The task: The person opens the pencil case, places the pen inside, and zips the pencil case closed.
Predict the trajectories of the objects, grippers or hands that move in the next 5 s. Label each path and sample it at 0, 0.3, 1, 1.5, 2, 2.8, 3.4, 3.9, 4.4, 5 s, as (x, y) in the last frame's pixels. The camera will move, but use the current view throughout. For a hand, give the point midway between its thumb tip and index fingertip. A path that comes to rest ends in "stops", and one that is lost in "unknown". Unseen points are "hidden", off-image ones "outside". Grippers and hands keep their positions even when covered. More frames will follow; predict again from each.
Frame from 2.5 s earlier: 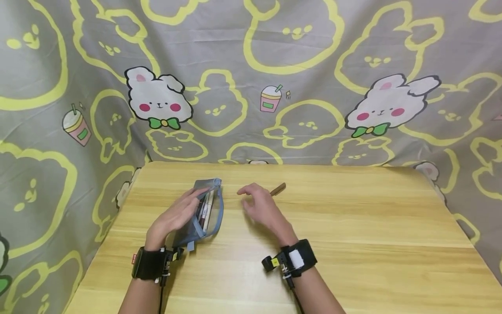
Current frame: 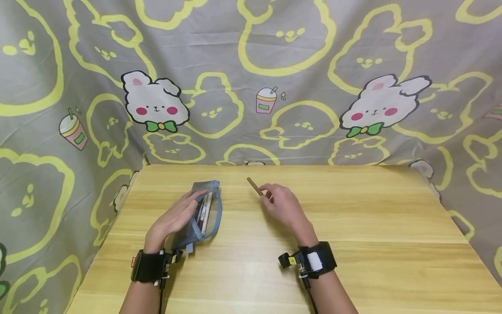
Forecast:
brown pen: (260, 192) (251, 196) (228, 203) (213, 204) hidden hidden hidden hidden hidden hidden
right hand: (265, 195) (257, 200) (237, 209) (220, 208) (213, 205) (239, 200) (232, 189) (223, 187) (228, 187) (229, 188)

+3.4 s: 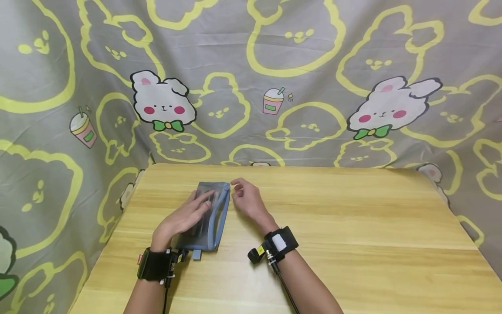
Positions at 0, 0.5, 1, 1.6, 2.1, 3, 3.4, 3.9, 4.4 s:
left hand: (215, 196) (211, 186) (222, 183) (228, 185) (232, 189) stops
right hand: (237, 190) (228, 187) (233, 187) (234, 188) (235, 188) (230, 212) (226, 235) (226, 256) unknown

